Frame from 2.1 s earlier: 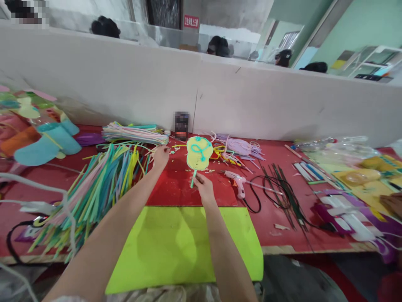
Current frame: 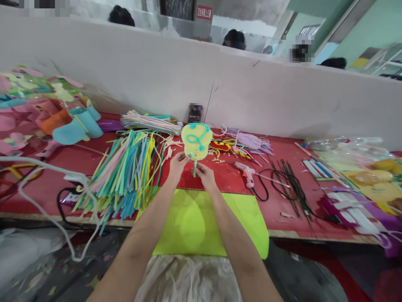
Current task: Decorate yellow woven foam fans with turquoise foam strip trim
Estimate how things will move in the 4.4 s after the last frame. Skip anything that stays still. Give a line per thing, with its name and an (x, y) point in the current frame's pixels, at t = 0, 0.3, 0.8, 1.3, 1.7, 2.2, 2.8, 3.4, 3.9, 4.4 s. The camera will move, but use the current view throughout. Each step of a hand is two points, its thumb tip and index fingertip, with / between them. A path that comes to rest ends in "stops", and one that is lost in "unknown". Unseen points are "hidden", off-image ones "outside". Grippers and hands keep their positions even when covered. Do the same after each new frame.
yellow woven fan with turquoise trim: (196, 141) (196, 141) (196, 142) (197, 141) (196, 142) (196, 142) (197, 141) (198, 141) (197, 141) (212, 142)
small turquoise flower decoration: (190, 155) (191, 156) (190, 156) (191, 155) (191, 154) (191, 154) (192, 155) (193, 155) (191, 155) (180, 149)
left hand: (190, 156)/(187, 153) (190, 156)/(187, 154) (189, 156)/(183, 150) (184, 154)/(189, 153) (190, 157)/(190, 154) (190, 158)/(190, 152) (190, 157)/(180, 141) (193, 159)/(183, 143) (191, 157)/(188, 151) (180, 152)/(178, 151)
right hand: (195, 169)/(194, 163) (195, 169)/(194, 162) (195, 169)/(194, 163) (195, 169)/(194, 163) (195, 169)/(194, 163) (195, 169)/(194, 163) (195, 168)/(194, 163) (196, 168)/(195, 163) (196, 168)/(195, 163) (201, 165)/(203, 162)

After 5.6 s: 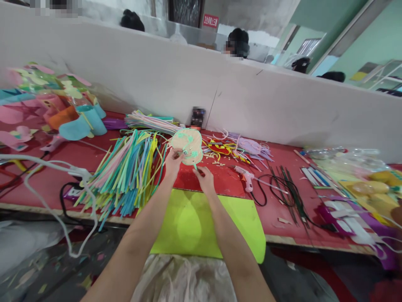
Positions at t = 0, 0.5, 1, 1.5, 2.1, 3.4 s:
yellow woven fan with turquoise trim: (188, 148) (188, 148) (188, 149) (203, 157) (203, 157) (195, 150)
left hand: (185, 154)/(181, 151) (185, 153)/(176, 143) (185, 154)/(179, 149) (197, 162)/(193, 156) (196, 162)/(194, 156) (189, 156)/(185, 150)
right hand: (195, 170)/(195, 168) (193, 172)/(191, 170) (193, 171)/(192, 169) (200, 164)/(202, 159) (205, 162)/(204, 158) (201, 166)/(198, 166)

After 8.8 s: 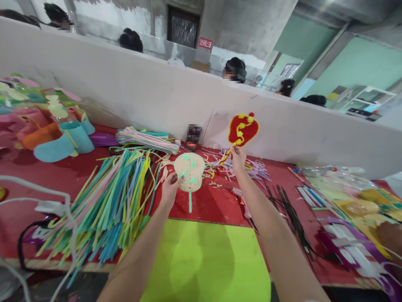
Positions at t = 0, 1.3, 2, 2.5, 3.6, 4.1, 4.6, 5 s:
red fan with yellow trim: (242, 131) (227, 144) stops
right hand: (233, 147)/(231, 149) (221, 160)/(223, 161) (219, 160)/(221, 161) (223, 159)/(221, 161) (221, 160)/(221, 161) (222, 161)/(222, 160) (223, 161)/(223, 162) (224, 161)/(224, 164)

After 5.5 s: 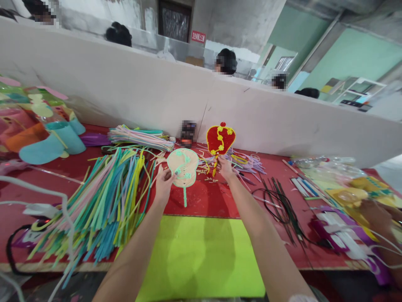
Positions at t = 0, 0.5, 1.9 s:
right hand: (217, 157)/(218, 160) (216, 156)/(217, 158) (216, 153)/(216, 152)

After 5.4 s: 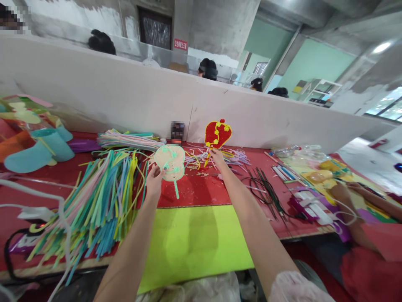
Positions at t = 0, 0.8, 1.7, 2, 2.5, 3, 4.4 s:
yellow woven fan with turquoise trim: (171, 163) (171, 162) (182, 167) (182, 167) (181, 168) (187, 171) (184, 168)
red fan with yellow trim: (218, 134) hidden (207, 151) stops
left hand: (165, 170)/(162, 165) (166, 170)/(162, 165) (175, 174)/(172, 169) (175, 174)/(172, 169) (175, 173)/(173, 169) (179, 177)/(177, 172) (168, 170)/(166, 167)

